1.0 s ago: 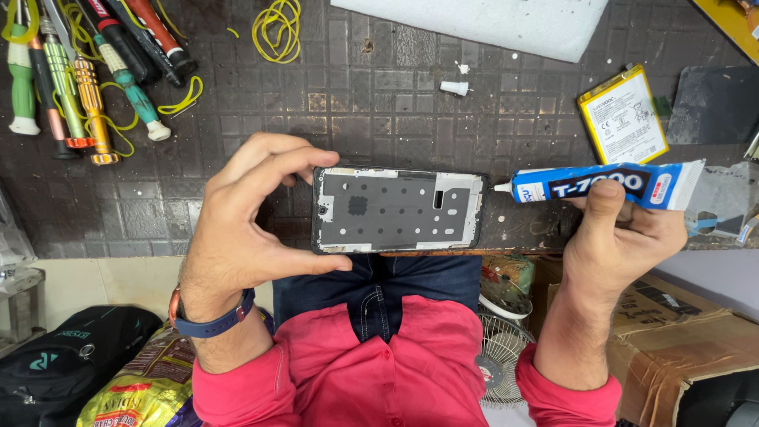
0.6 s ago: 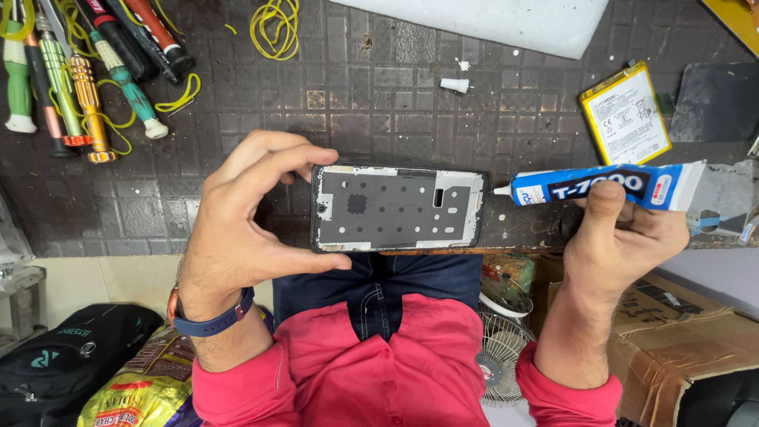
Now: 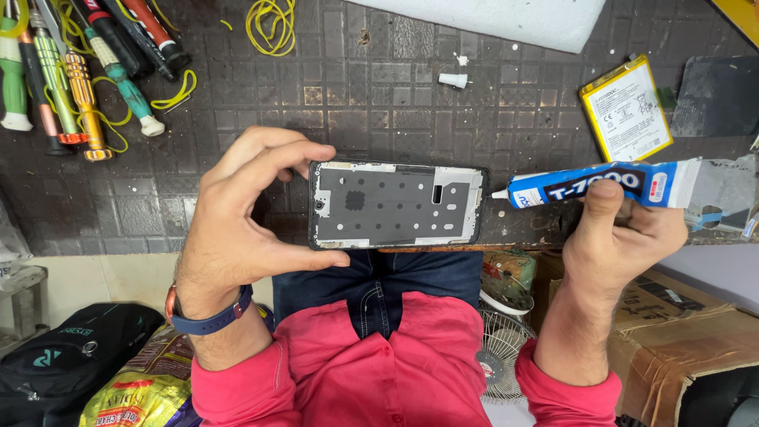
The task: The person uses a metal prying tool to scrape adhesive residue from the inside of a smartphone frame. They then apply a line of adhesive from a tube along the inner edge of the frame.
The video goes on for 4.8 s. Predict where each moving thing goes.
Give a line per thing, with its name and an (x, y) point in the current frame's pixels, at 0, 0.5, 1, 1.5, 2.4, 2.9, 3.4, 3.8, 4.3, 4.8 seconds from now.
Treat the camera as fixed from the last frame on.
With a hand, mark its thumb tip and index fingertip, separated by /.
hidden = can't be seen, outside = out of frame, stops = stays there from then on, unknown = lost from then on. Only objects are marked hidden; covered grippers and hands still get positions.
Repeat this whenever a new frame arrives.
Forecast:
blue and white T-7000 glue tube: (599, 185) (595, 192) (596, 194) (591, 200) (588, 212) (584, 215) (582, 217) (582, 219) (579, 223) (577, 229)
right hand: (609, 184)/(620, 166) (602, 191)/(613, 175) (600, 190)/(604, 180) (598, 194)/(585, 187) (588, 203)/(584, 200) (585, 206)/(580, 203) (587, 210)/(579, 205) (585, 213)/(579, 205) (581, 215)/(578, 205) (581, 217)/(575, 210)

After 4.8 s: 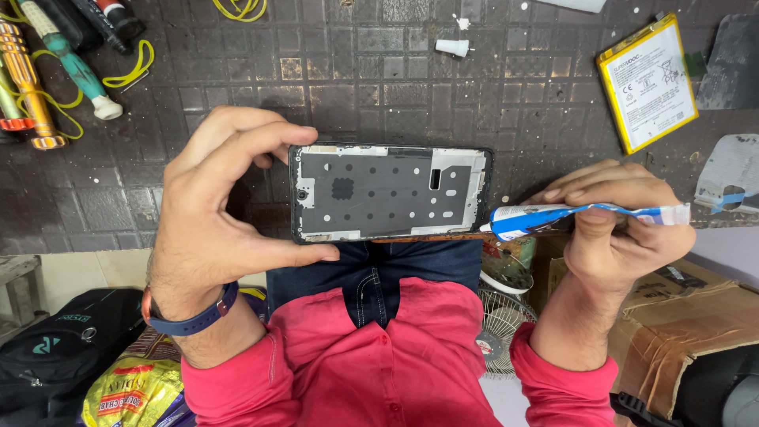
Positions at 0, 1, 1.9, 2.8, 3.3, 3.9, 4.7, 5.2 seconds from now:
blue and white T-7000 glue tube: (587, 213) (634, 181) (619, 183) (609, 187) (604, 190) (667, 178) (691, 169) (421, 247)
black and grey smartphone frame: (390, 192) (392, 193) (392, 193) (391, 194) (393, 196) (394, 196) (391, 196) (385, 207)
left hand: (336, 246)/(303, 132) (341, 249)/(305, 133) (338, 249)/(303, 136) (340, 255)/(305, 139) (341, 253)/(307, 138) (345, 252)/(311, 134) (339, 256)/(307, 135) (329, 261)/(301, 159)
right hand: (593, 200)/(584, 191) (638, 194)/(648, 170) (621, 182)/(628, 168) (621, 190)/(631, 175) (611, 193)/(624, 177) (742, 203)/(675, 200) (685, 188)/(713, 170) (430, 240)/(439, 232)

